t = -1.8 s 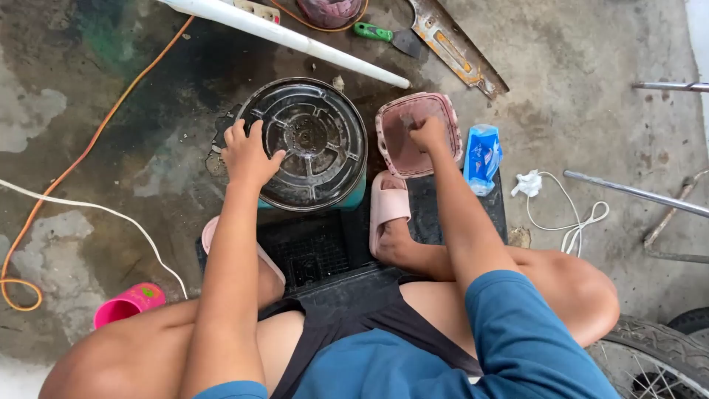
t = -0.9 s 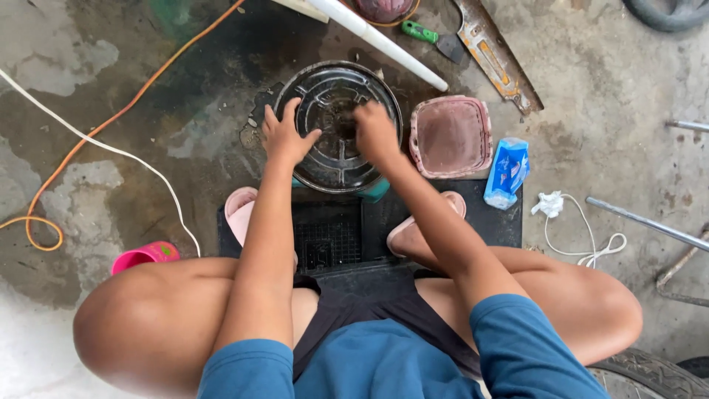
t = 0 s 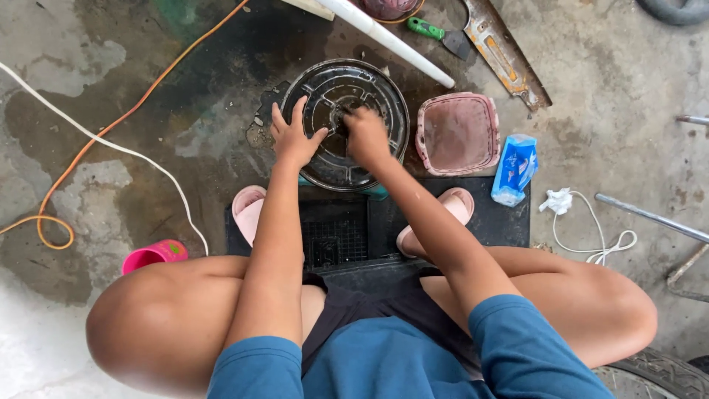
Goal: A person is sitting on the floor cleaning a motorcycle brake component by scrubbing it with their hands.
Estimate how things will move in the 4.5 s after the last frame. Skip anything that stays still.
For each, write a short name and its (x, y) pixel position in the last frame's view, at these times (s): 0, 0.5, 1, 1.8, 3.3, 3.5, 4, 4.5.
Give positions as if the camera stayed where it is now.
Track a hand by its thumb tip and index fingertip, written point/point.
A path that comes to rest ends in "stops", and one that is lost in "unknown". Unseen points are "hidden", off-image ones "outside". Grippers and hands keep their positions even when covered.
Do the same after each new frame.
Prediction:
dark brown scouring pad: (349, 113) (355, 116) (358, 118) (372, 107) (380, 129) (373, 126) (370, 121) (365, 112)
right hand: (351, 125)/(344, 120) (364, 125)/(358, 121) (364, 130)/(359, 128) (381, 121)/(370, 113) (382, 145)/(375, 131) (373, 142)/(366, 129) (364, 138)/(359, 121) (365, 130)/(360, 113)

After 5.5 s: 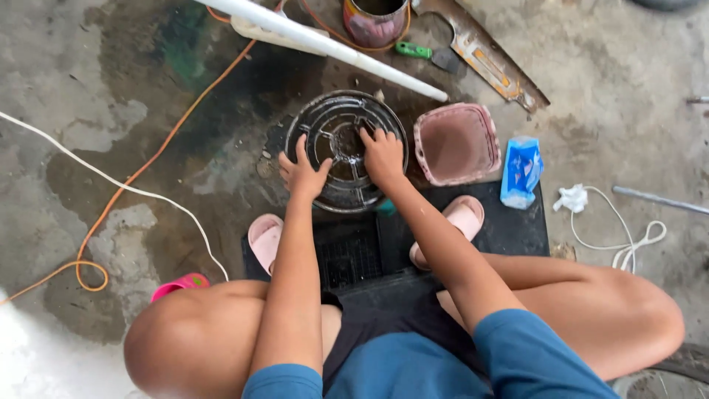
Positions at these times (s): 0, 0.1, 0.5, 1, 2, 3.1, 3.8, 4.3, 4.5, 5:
dark brown scouring pad: (364, 127) (367, 135) (365, 137) (367, 137) (351, 151) (343, 146) (348, 134) (348, 151) (355, 138) (350, 142)
right hand: (369, 145)/(362, 130) (369, 153)/(362, 139) (368, 154)/(360, 141) (365, 155)/(361, 140) (354, 166)/(349, 153) (344, 164)/(340, 151) (345, 151)/(344, 136) (346, 168)/(347, 153) (340, 157)/(354, 135) (337, 166)/(344, 145)

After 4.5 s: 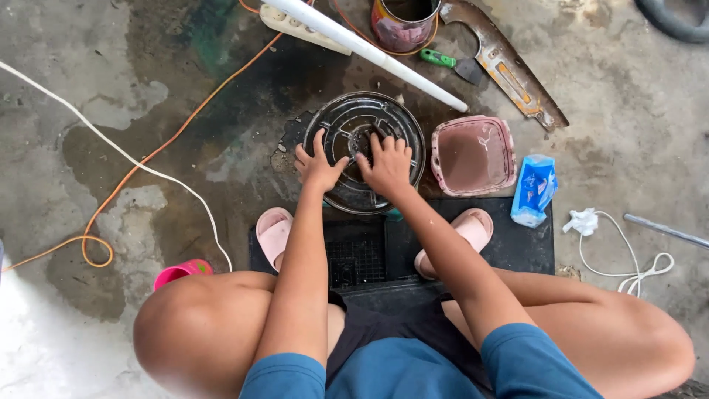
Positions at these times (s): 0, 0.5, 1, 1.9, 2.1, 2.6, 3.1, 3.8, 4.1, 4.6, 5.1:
dark brown scouring pad: (374, 137) (369, 141) (381, 132) (383, 138) (391, 139) (396, 133) (386, 156) (390, 160) (406, 144) (407, 150) (397, 160)
right hand: (358, 156)/(373, 135) (355, 163)/(363, 143) (353, 157)/(362, 135) (350, 174)/(364, 146) (351, 171)/(371, 145) (359, 161)/(379, 134) (345, 184)/(370, 155) (349, 192)/(378, 154) (368, 173)/(395, 137) (357, 174)/(392, 145) (348, 201)/(383, 159)

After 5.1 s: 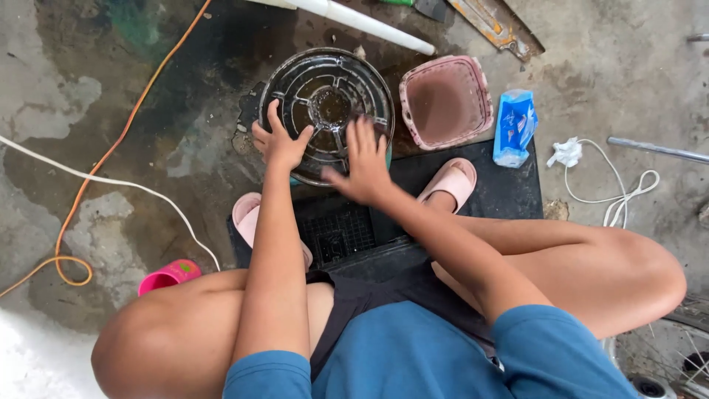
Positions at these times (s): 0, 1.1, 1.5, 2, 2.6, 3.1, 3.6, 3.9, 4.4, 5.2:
dark brown scouring pad: (366, 122) (369, 82) (364, 77) (374, 80) (337, 63) (379, 83) (312, 61) (343, 61) (376, 88) (292, 77)
left hand: (307, 124)/(271, 101) (311, 131)/(276, 103) (310, 131)/(275, 103) (307, 128)/(274, 103) (310, 128)/(278, 104) (309, 126)/(277, 103) (312, 130)/(280, 106) (311, 133)/(278, 108) (311, 136)/(276, 109) (312, 135)/(250, 113)
right hand: (322, 174)/(350, 123) (337, 125)/(357, 76) (333, 119)/(350, 71) (329, 118)/(352, 76) (319, 101)/(319, 59) (345, 108)/(374, 79) (294, 107)/(297, 57) (315, 86)/(337, 51) (335, 105)/(372, 72) (273, 123)/(267, 77)

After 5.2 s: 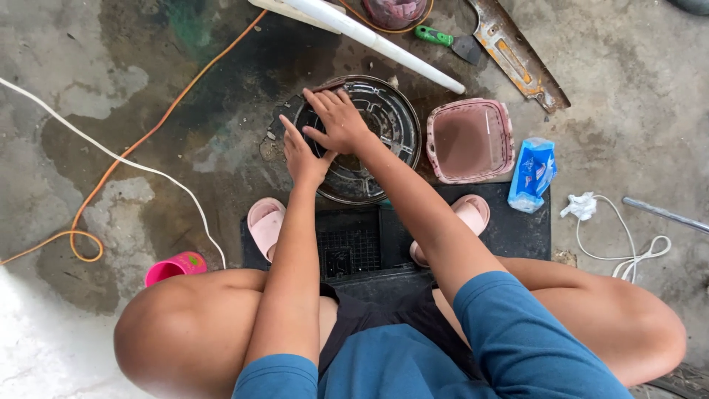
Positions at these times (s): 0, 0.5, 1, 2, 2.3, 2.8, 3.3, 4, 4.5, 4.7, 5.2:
dark brown scouring pad: (328, 90) (381, 85) (338, 86) (315, 105) (321, 100) (335, 84) (338, 82) (320, 98) (376, 78) (400, 89) (407, 140)
left hand: (336, 146)/(281, 117) (338, 143)/(287, 119) stops
right hand: (303, 130)/(305, 86) (362, 100)/(375, 90) (323, 105)/(327, 99) (325, 128)/(307, 121) (317, 126)/(311, 119) (334, 111)/(321, 97) (338, 103)/(324, 97) (319, 116)/(312, 104) (364, 88)/(370, 83) (388, 97)/(393, 92) (396, 154)/(409, 147)

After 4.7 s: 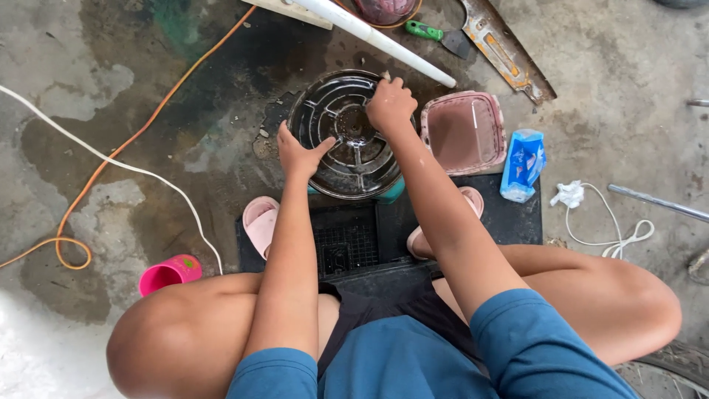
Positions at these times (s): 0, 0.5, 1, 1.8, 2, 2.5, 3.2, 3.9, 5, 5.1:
dark brown scouring pad: (391, 88) (399, 139) (406, 144) (403, 115) (395, 102) (401, 121) (403, 125) (398, 146) (400, 143) (397, 125)
left hand: (331, 137)/(283, 121) (328, 137)/(282, 121) (330, 136)/(282, 122) (329, 136)/(278, 125) (329, 139)/(277, 126) (327, 136)/(275, 125) (328, 140)/(278, 125) (358, 158)/(306, 106) (361, 153)/(309, 104) (361, 153)/(309, 103)
right hand: (379, 96)/(384, 91) (389, 153)/(401, 145) (397, 154)/(407, 152) (392, 124)/(401, 107) (388, 110)/(395, 95) (393, 126)/(402, 114) (389, 130)/(403, 113) (385, 157)/(401, 136) (389, 151)/(401, 136) (384, 129)/(396, 117)

